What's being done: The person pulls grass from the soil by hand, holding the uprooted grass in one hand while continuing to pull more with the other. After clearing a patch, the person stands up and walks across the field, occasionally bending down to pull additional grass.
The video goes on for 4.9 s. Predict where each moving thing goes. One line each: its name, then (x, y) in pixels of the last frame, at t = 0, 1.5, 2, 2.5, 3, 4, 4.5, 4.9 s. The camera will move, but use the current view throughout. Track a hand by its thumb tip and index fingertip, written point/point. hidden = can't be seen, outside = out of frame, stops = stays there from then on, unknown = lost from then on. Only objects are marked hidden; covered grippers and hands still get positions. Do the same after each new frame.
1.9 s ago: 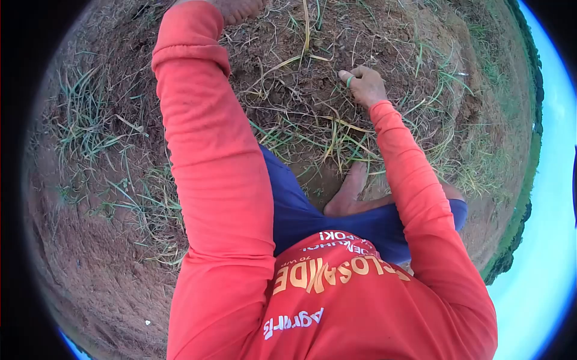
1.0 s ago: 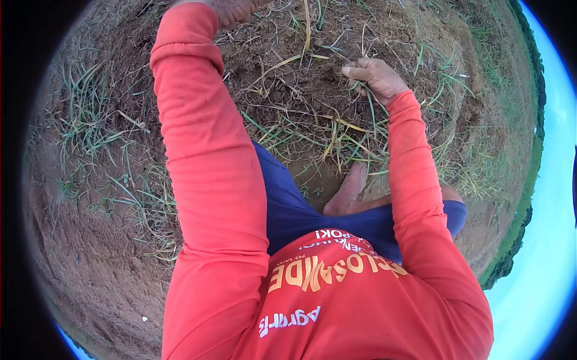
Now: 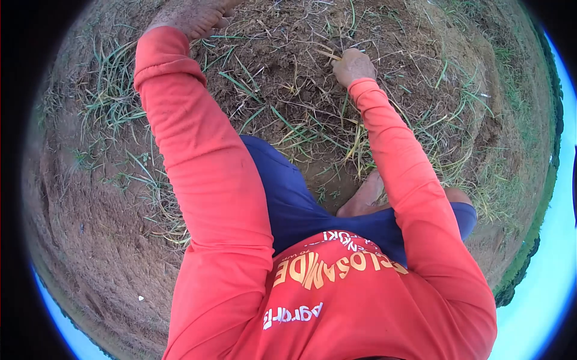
yellow-leaved grass bunch with roots: (334, 57) (336, 51) (374, 29) outside (439, 27) outside outside outside
left hand: outside/(235, 11) outside outside/(253, 2) outside/(256, 1) (362, 30)/(346, 34) outside outside outside
right hand: (337, 62)/(347, 62) (336, 64)/(344, 67) (363, 48)/(378, 57) (450, 7)/(456, 21) (422, 32)/(414, 36) (460, 90)/(460, 83) (461, 91)/(460, 90) (465, 96)/(464, 94)

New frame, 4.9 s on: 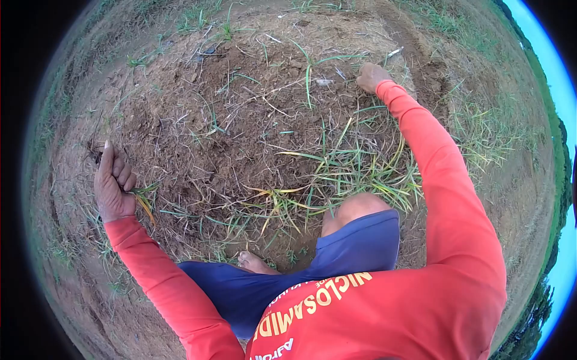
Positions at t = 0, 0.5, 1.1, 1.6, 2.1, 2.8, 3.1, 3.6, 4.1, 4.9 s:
yellow-leaved grass bunch with roots: (115, 166) (119, 159) (113, 170) (124, 156) (173, 153) (197, 145) (202, 143) (181, 141) (152, 144) (156, 132)
thin green grass tuft: (368, 68) (366, 68) (363, 65) (385, 38) (347, 64) (225, 121) (235, 111) hidden hidden hidden
left hand: (107, 145)/(112, 153) (119, 131)/(125, 141) (112, 144)/(119, 151) (123, 135)/(131, 133) (177, 137)/(180, 140) (205, 137)/(217, 136) (212, 140)/(223, 139) (191, 140)/(199, 145) (160, 143)/(170, 144) (164, 132)/(170, 138)
right hand: (363, 77)/(365, 74) (354, 80)/(358, 77) (357, 76)/(360, 74) (389, 35)/(405, 34) (340, 56)/(340, 59) (226, 111)/(231, 107) (241, 109)/(243, 89) (295, 76)/(294, 69) (310, 65)/(314, 61) (310, 62)/(310, 61)

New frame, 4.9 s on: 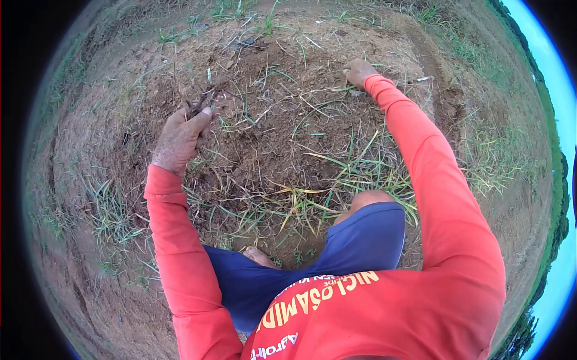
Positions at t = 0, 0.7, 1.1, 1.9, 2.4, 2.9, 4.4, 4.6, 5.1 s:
yellow-leaved grass bunch with roots: (198, 108) (186, 113) (186, 114) (215, 112) (280, 128) (138, 234) hidden hidden hidden
left hand: (209, 109)/(212, 117) (193, 120)/(193, 131) (189, 123)/(190, 123) (226, 115)/(229, 124) (284, 114)/(289, 122) (149, 235)/(150, 238) (232, 212)/(218, 194) (234, 209)/(219, 190) (229, 216)/(214, 198)
right hand: (346, 71)/(345, 70) (346, 79)/(349, 77) (346, 75)/(349, 73) (374, 75)/(378, 78) (306, 126)/(298, 115) (336, 136)/(340, 136) (267, 66)/(265, 62) (264, 68)/(265, 65) (263, 66)/(269, 63)

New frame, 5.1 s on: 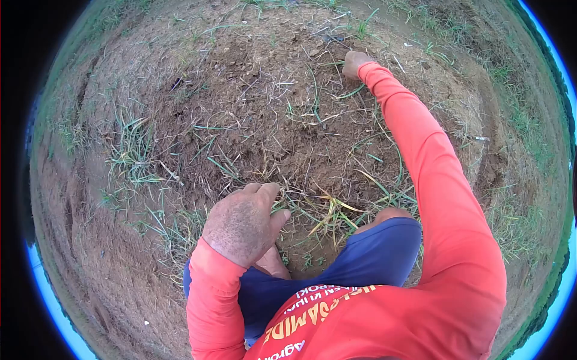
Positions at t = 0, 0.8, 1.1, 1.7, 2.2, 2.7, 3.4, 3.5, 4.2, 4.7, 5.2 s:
small grass tuft with muddy roots: (348, 63) (370, 51) (363, 61) (349, 69) (343, 70) (349, 70) (382, 77) (377, 69) (277, 94) (314, 110) (296, 114)
long green and yellow grass bunch: hidden hidden hidden hidden hidden hidden hidden hidden (432, 235) (418, 236) (420, 226)
left hand: (283, 216)/(271, 191) (286, 216)/(275, 189) (288, 223)/(277, 198) (279, 222)/(267, 201) (279, 218)/(267, 195) (278, 217)/(267, 192) (293, 203)/(280, 184) (304, 183)/(290, 162) (280, 86)/(283, 102) (312, 112)/(303, 128) (298, 108)/(282, 128)
right hand: (347, 68)/(352, 67) (363, 46)/(368, 54) (356, 62)/(356, 58) (346, 74)/(354, 74) (342, 74)/(346, 73) (349, 74)/(351, 70) (373, 76)/(376, 78) (366, 68)/(367, 70) (442, 153)/(440, 151) (411, 229)/(415, 233) (405, 229)/(406, 228)

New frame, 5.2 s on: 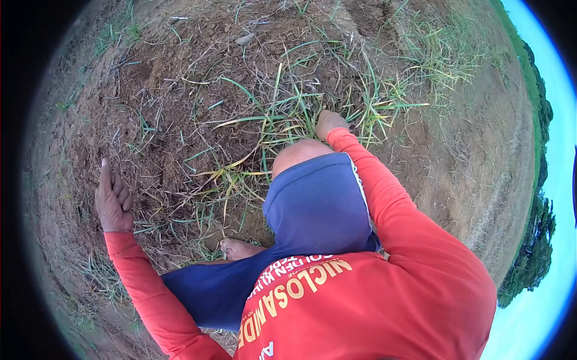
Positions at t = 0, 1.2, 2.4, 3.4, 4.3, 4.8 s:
small grass tuft with muddy roots: (107, 165) (122, 141) (105, 147) (111, 143) (108, 146) (106, 153)
long green and yellow grass bunch: (326, 112) (357, 72) (344, 47) (384, 44) (363, 69) (354, 70)
left hand: (104, 161)/(109, 183) (125, 138)/(130, 158) (106, 146)/(113, 167) (112, 142)/(117, 160) (110, 145)/(115, 164) (107, 151)/(113, 167)
right hand: (321, 127)/(324, 124) (357, 63)/(357, 68) (335, 41)/(343, 33) (375, 28)/(375, 25) (354, 60)/(361, 50) (349, 66)/(355, 66)

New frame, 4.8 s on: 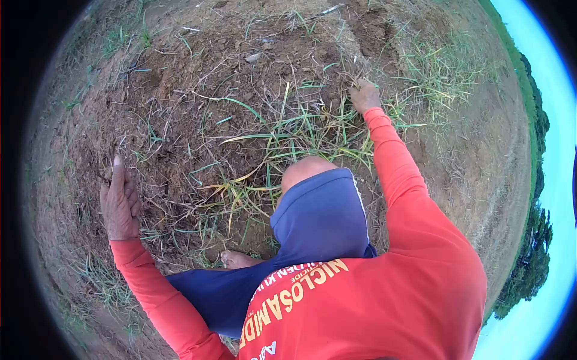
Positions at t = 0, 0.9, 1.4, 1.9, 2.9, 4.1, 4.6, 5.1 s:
small grass tuft with muddy roots: (117, 160) (122, 152) (116, 162) (117, 159) (110, 166) (106, 175) (114, 171) (147, 144)
long green and yellow grass bunch: (357, 93) (357, 91) (345, 77) (379, 66) (329, 44) (325, 44) (343, 39) (293, 56)
left hand: (119, 159)/(124, 175) (122, 153)/(127, 169) (116, 163)/(122, 180) (119, 157)/(124, 175) (112, 162)/(116, 180) (111, 174)/(117, 181) (118, 178)/(121, 169) (156, 139)/(165, 148)
right hand: (352, 87)/(357, 88) (350, 75)/(355, 67) (344, 69)/(345, 67) (365, 43)/(361, 44) (311, 37)/(317, 33) (311, 40)/(318, 37) (324, 24)/(326, 26) (264, 46)/(266, 53)

